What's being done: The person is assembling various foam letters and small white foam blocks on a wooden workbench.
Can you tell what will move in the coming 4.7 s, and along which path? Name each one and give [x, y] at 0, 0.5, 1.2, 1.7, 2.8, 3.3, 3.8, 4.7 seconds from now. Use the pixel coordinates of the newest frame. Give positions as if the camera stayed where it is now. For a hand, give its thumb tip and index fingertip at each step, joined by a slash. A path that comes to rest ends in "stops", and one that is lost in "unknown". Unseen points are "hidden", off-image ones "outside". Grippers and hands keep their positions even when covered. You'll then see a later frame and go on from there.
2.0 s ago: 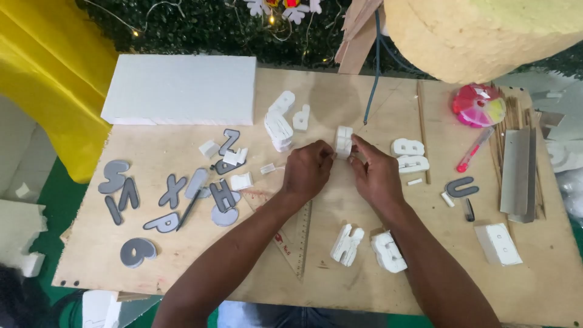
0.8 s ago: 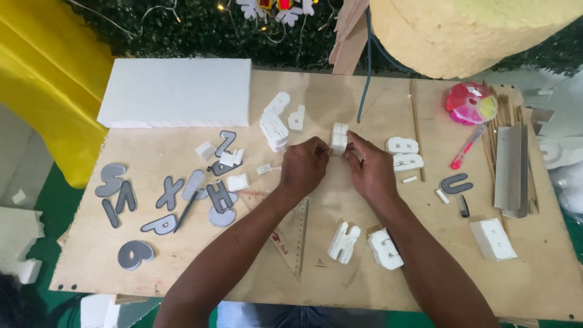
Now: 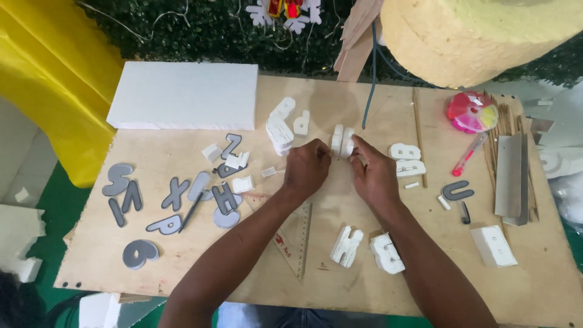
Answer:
white foam letter B: [337, 139] [329, 137] [322, 144] [319, 168] [326, 175] [334, 191] [330, 195] [326, 184]
white foam letter B: [348, 142] [362, 143] [362, 142] [363, 146] [351, 179] [343, 190] [340, 198] [341, 192]
left hand: [324, 155]/[326, 155] [315, 154]/[318, 146] [322, 163]/[316, 155] [323, 187]/[310, 164] [322, 196]/[330, 157] [333, 214]/[342, 171] [340, 216]/[345, 172] [332, 205]/[334, 162]
right hand: [355, 157]/[355, 136] [374, 160]/[377, 139] [368, 159]/[372, 142] [378, 162]/[382, 146] [349, 191]/[358, 172] [343, 207]/[343, 175] [348, 211]/[350, 171] [349, 208]/[347, 169]

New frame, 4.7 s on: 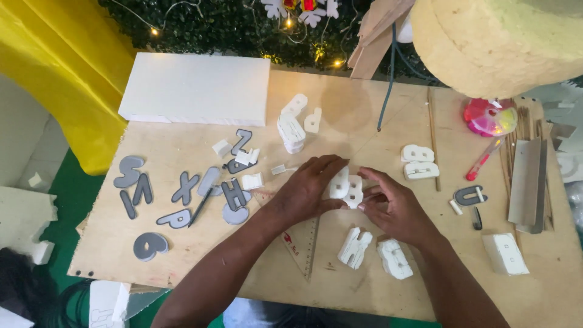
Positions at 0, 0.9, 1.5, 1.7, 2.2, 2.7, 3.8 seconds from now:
white foam letter B: [339, 183] [335, 166] [342, 158] stops
white foam letter B: [353, 191] [367, 198] stops
left hand: [344, 205]/[348, 162] [334, 184]/[336, 161] [337, 174]/[339, 159] stops
right hand: [361, 209]/[360, 169] [386, 202]/[385, 173] stops

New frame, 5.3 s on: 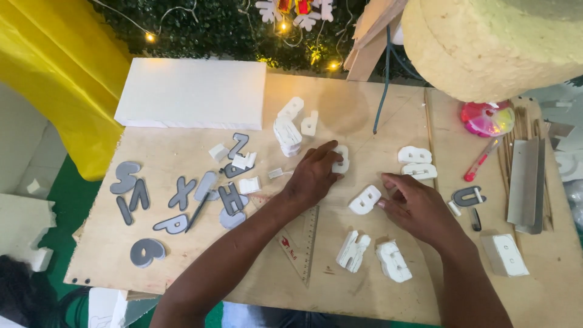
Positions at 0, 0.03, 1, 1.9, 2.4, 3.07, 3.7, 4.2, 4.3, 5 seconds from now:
white foam letter B: [341, 159] [341, 159] [340, 157] [339, 156] [337, 156] [337, 166] [357, 193] [359, 192] [358, 193] [333, 187]
left hand: [336, 175]/[337, 160] [336, 175]/[337, 160] [336, 172]/[337, 158] [337, 171]/[335, 156] [336, 170]/[332, 156] [335, 186]/[333, 167] [353, 211]/[347, 184] [353, 211]/[352, 187] [355, 214]/[352, 186] [333, 202]/[340, 177]
right hand: [384, 202]/[382, 175] [384, 202]/[382, 175] [385, 203]/[382, 176] [385, 203]/[382, 176] [385, 202]/[381, 175] [384, 201]/[381, 176] [368, 204]/[367, 189] [367, 205]/[366, 196] [367, 206]/[365, 196] [403, 190]/[402, 193]

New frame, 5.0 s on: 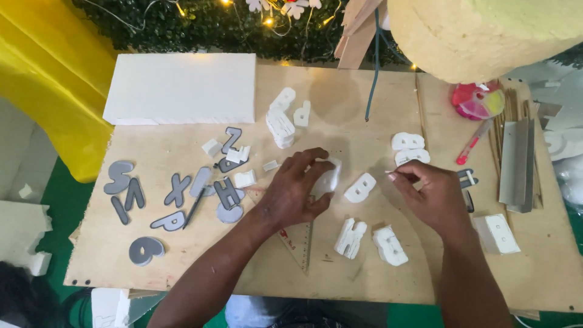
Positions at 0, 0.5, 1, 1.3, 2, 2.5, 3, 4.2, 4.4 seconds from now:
white foam letter B: [327, 178] [314, 180] hidden hidden hidden [315, 181] [315, 181] [310, 188] [309, 187]
white foam letter B: [360, 188] [360, 188] [354, 184] [350, 184] [349, 176] [350, 174] [352, 177] [312, 179] [312, 180]
left hand: [328, 192]/[333, 167] [310, 196]/[317, 171] [334, 198]/[339, 179] [331, 183]/[335, 173] [325, 174]/[333, 167] [329, 173]/[337, 163] [328, 175]/[340, 161] [320, 199]/[324, 157] [312, 196]/[322, 163]
right hand: [396, 177]/[395, 180] [386, 188]/[378, 173] [370, 185]/[361, 175] [373, 180]/[360, 173] [359, 189]/[360, 167] [360, 189]/[359, 169] [371, 179]/[350, 181] [390, 173]/[389, 157] [388, 174]/[387, 160]

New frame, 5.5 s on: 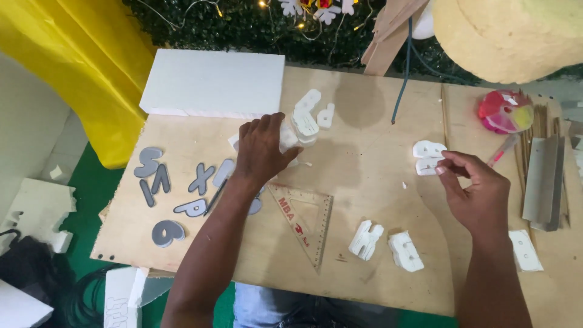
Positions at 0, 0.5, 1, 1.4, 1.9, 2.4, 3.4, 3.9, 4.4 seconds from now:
white foam letter B with grooves: [429, 167] [429, 167] [429, 167] [434, 165] [426, 170] [420, 171] [385, 186] [368, 185] [354, 182]
white foam letter B: [429, 149] [429, 149] [429, 149] [429, 149] [426, 154] [420, 155] [377, 177] [371, 176] [359, 180]
left hand: [297, 151]/[281, 120] [294, 143]/[277, 109] [300, 152]/[288, 116] [296, 151]/[280, 116] [288, 148]/[281, 119] [288, 133]/[275, 109] [360, 194]/[357, 167] [371, 208]/[360, 171] [354, 204]/[352, 164]
right hand: [440, 169]/[446, 153] [440, 168]/[444, 153] [454, 165]/[456, 153] [439, 169]/[442, 152] [428, 180]/[434, 158] [425, 181]/[425, 163] [385, 196]/[395, 178] [372, 205]/[378, 181] [371, 208]/[368, 184]

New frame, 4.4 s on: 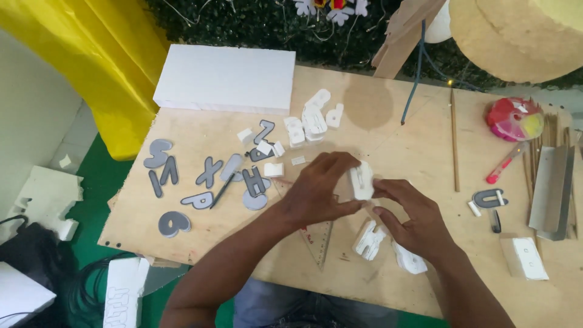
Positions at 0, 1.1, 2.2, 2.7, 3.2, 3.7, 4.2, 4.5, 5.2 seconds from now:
white foam letter B with grooves: [362, 180] [291, 125] hidden [293, 119] stops
white foam letter B: [366, 179] [294, 134] hidden hidden hidden hidden hidden hidden [300, 135]
thick white foam letter: [314, 122] [314, 122] [314, 120] [335, 133] [311, 116] [320, 124] stops
small foam block with two holes: [527, 258] [527, 258] [527, 258] [527, 258] [527, 258] [527, 258] [527, 258] [527, 258] [453, 216]
left hand: [360, 203]/[360, 163] [295, 143]/[285, 118] [325, 137]/[306, 95] [339, 146]/[328, 114] [318, 132]/[303, 103] [327, 142]/[312, 117] [318, 134]/[314, 130] [312, 137]/[310, 134] [328, 156]/[333, 155]
right hand: [377, 208]/[375, 184] [403, 197]/[403, 179] [404, 198]/[404, 180] [401, 201]/[401, 183] [400, 203]/[397, 184] [414, 195]/[414, 179] [582, 186]/[582, 178] [533, 248]/[552, 235] [456, 228]/[459, 206]

